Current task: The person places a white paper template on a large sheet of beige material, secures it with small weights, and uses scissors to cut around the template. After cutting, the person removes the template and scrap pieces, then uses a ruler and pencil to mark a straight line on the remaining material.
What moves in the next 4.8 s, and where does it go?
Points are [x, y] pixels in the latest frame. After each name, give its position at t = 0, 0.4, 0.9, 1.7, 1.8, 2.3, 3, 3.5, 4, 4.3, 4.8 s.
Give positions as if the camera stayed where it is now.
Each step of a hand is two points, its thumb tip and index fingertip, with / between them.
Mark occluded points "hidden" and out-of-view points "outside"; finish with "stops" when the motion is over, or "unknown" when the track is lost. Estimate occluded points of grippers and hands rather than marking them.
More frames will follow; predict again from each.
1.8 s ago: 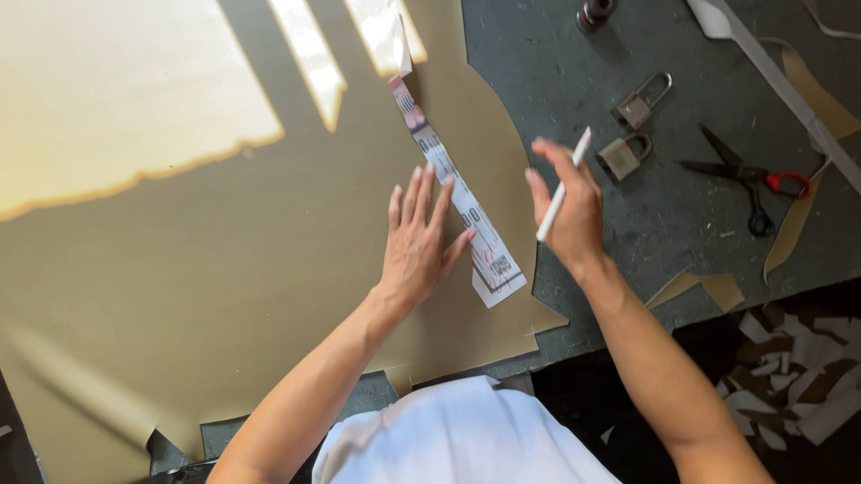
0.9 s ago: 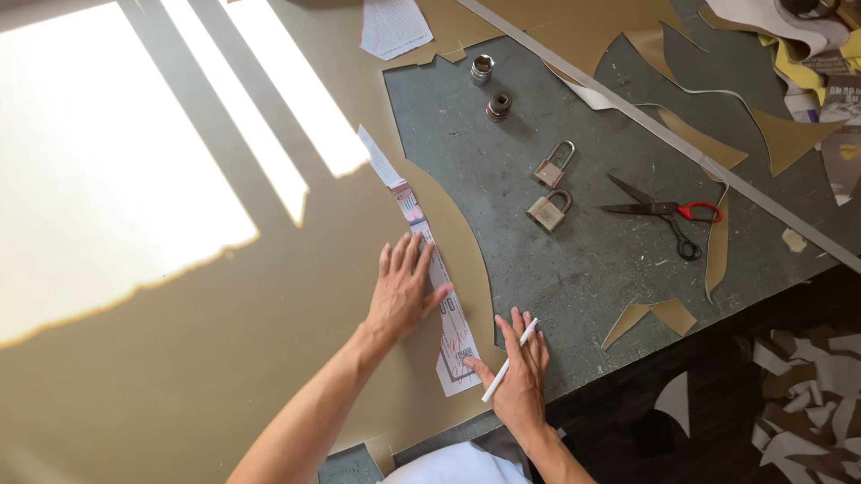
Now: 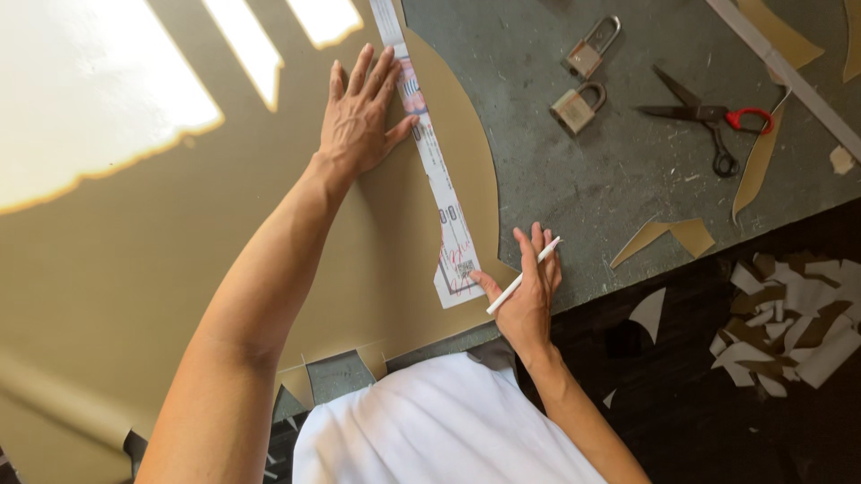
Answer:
white printed paper template strip: [430, 151] [430, 148] [434, 138] [430, 138] [432, 132] [436, 143] stops
white marking pen: [523, 276] [530, 267] [560, 266] [589, 252] [582, 249] [600, 163] [610, 147] [560, 217] [579, 206] [577, 218] [762, 136]
brass padlock with short shackle: [577, 109] [577, 109] [577, 109] [577, 109] [577, 109] [577, 109] [564, 129] [516, 211] [542, 194] [549, 209] [550, 209]
left hand: [416, 118]/[395, 57] [416, 115]/[385, 49] [470, 273]/[463, 204] [469, 283]/[467, 211] [469, 282]/[467, 211] [462, 291]/[467, 208] [457, 289]/[465, 202] [460, 296]/[469, 202] [458, 303]/[466, 212] [457, 305]/[464, 210] [452, 310]/[464, 214]
right hand: [473, 274]/[520, 229] [478, 272]/[524, 225] [511, 263]/[550, 225] [546, 237]/[580, 210] [541, 238]/[573, 211] [557, 152]/[586, 135] [577, 139]/[567, 117] [507, 238]/[516, 181] [526, 221]/[542, 173] [530, 231]/[550, 175] [708, 135]/[719, 105]

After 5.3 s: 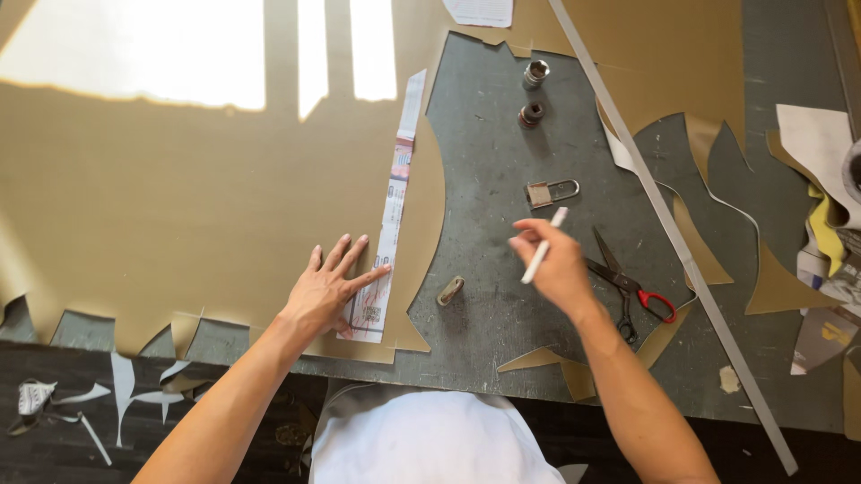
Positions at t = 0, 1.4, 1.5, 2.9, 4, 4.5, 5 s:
white marking pen: [543, 246] [736, 311] [738, 312] [479, 350] [494, 358] [494, 357] [504, 364]
long metal ruler: [666, 222] [679, 238] [680, 237] [308, 328] [284, 344] [285, 345] [299, 337]
left hand: [340, 343]/[389, 266] [360, 345]/[343, 296] [361, 347]/[342, 298] [274, 333]/[276, 311] [280, 352]/[274, 335] [279, 356]/[278, 336] [293, 347]/[295, 328]
right hand: [515, 245]/[519, 228] [703, 298]/[719, 296] [705, 301]/[718, 299] [453, 357]/[450, 333] [467, 358]/[463, 341] [467, 358]/[463, 342] [479, 363]/[476, 347]

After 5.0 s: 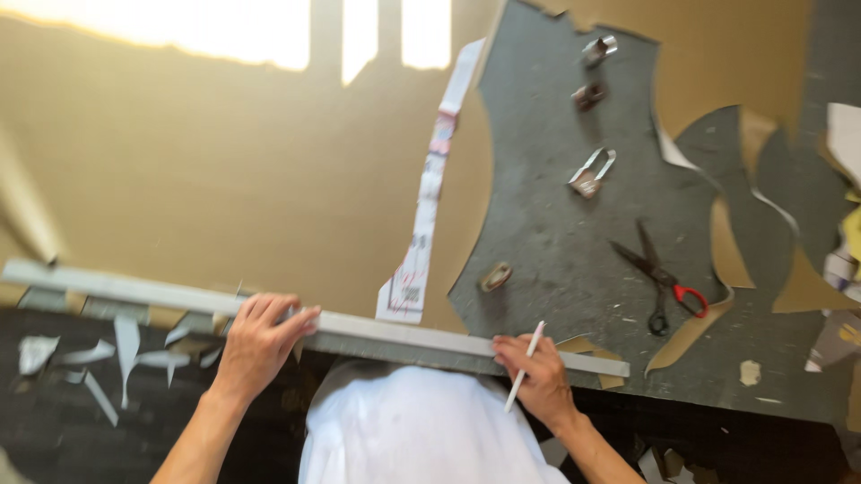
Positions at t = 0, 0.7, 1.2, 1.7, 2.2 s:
white marking pen: [525, 366] [553, 349] [570, 272] [571, 266] [563, 272]
left hand: [310, 328]/[314, 308] [329, 322]/[328, 297] [393, 313]/[410, 263] [388, 316]/[413, 266] [387, 321]/[410, 270]
right hand: [497, 360]/[497, 345] [527, 343]/[525, 321] [577, 291]/[563, 276] [533, 292]/[536, 265] [471, 307]/[470, 296]

